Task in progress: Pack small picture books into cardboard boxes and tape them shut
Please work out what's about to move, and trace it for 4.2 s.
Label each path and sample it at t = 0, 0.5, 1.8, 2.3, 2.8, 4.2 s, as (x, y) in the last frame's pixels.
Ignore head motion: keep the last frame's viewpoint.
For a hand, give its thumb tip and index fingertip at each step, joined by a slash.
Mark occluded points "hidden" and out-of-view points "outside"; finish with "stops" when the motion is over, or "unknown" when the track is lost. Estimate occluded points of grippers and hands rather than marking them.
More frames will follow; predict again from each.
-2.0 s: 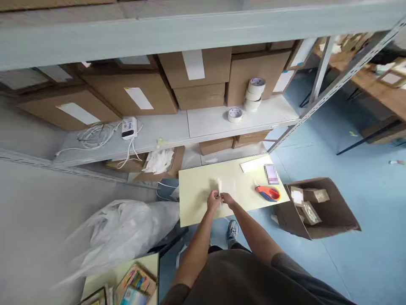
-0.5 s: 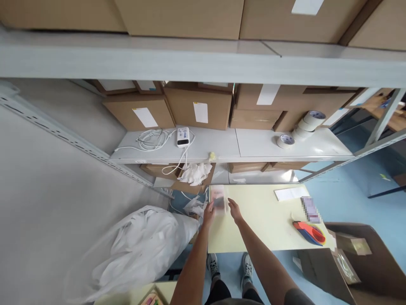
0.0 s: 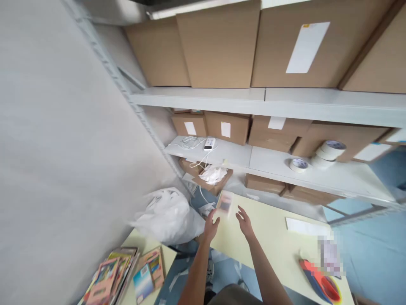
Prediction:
left hand: (219, 218)/(217, 210) (198, 267)/(191, 256) outside outside outside outside
right hand: (236, 213)/(235, 206) (220, 245)/(216, 233) outside outside outside outside/(198, 282)

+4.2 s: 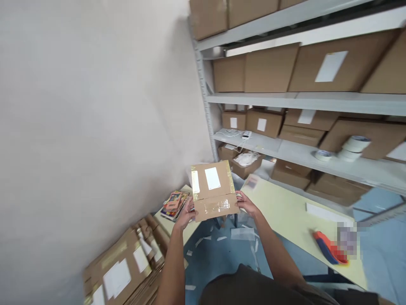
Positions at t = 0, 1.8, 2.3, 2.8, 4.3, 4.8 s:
small brown cardboard box with white labels: (214, 190) (282, 179) (301, 179) (293, 181) (281, 178) (277, 181)
left hand: (198, 213)/(193, 196) (268, 194)/(266, 189) unknown
right hand: (237, 206)/(234, 194) (275, 213)/(277, 200) (306, 204)/(304, 202) (293, 201)/(299, 196) (290, 198)/(301, 204) (287, 204)/(295, 208)

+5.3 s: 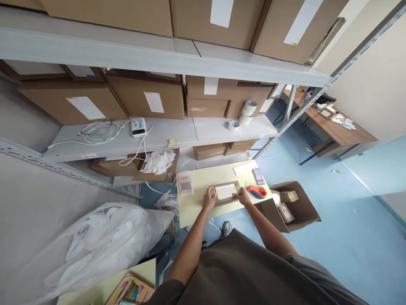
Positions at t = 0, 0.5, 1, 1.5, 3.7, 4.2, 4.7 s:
orange and blue tape dispenser: (257, 191) (257, 191) (257, 191) (257, 191) (238, 181) (239, 179) (241, 179)
left hand: (216, 193)/(213, 187) (212, 190)/(210, 186) (215, 188)/(210, 186) (217, 182)/(213, 182) (219, 181)/(214, 181) (219, 181)/(216, 180) (226, 171)/(228, 178)

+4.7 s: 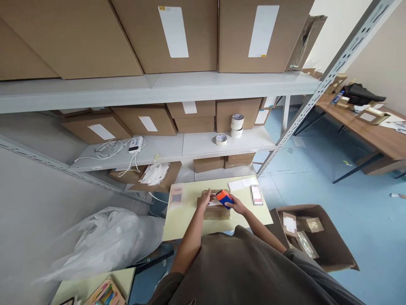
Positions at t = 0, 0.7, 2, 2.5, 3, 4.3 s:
orange and blue tape dispenser: (225, 198) (224, 198) (218, 198) (217, 199) (217, 198) (251, 199)
left hand: (210, 188)/(213, 196) (213, 187)/(212, 188) (198, 197)/(200, 200) unknown
right hand: (225, 204)/(225, 199) (225, 203)/(224, 196) (215, 199)/(222, 200) (214, 199)/(221, 199) (212, 199)/(220, 197) (248, 199)/(254, 197)

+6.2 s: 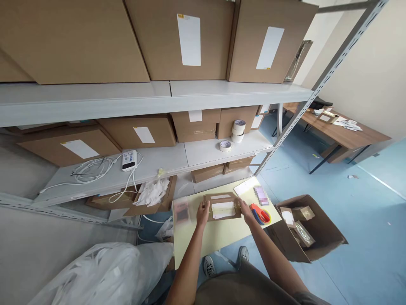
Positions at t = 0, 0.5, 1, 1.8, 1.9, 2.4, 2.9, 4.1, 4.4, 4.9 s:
left hand: (208, 203)/(204, 200) (217, 219)/(209, 211) (221, 218)/(213, 209) (224, 213)/(223, 209) (222, 216)/(223, 212) (224, 215)/(222, 218) (229, 219)/(224, 213) (226, 224)/(223, 215) (208, 216)/(206, 208) (180, 222)/(177, 214)
right hand: (238, 199)/(235, 203) (236, 218)/(236, 207) (242, 210)/(239, 200) (230, 202)/(225, 200) (230, 202)/(224, 201) (232, 206)/(228, 202) (236, 210)/(233, 189) (232, 197)/(231, 187) (209, 206)/(207, 197) (190, 218)/(192, 210)

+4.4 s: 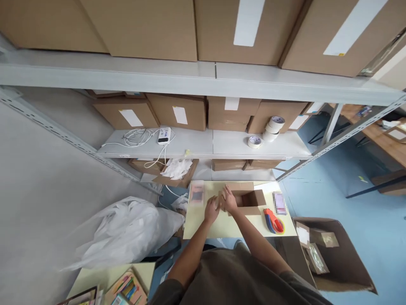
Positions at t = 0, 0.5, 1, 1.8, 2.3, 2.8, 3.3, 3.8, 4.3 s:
small picture book in translucent white sleeve: (197, 194) (198, 193) (194, 193) (244, 191) (240, 196) (240, 200) (240, 200) (240, 200) hidden
left hand: (219, 204)/(219, 196) (193, 200)/(191, 193) (187, 200)/(189, 196) (244, 194)/(241, 195) (242, 201)/(241, 205) (227, 200)/(219, 193) (234, 216)/(231, 205) (229, 203)/(226, 188) (230, 204)/(233, 192)
right hand: (222, 196)/(222, 187) (202, 200)/(205, 194) (197, 193)/(198, 192) (252, 190)/(249, 185) (247, 190)/(241, 183) (260, 198)/(258, 189) (253, 209)/(252, 196) (251, 205)/(251, 195) (251, 206)/(255, 195)

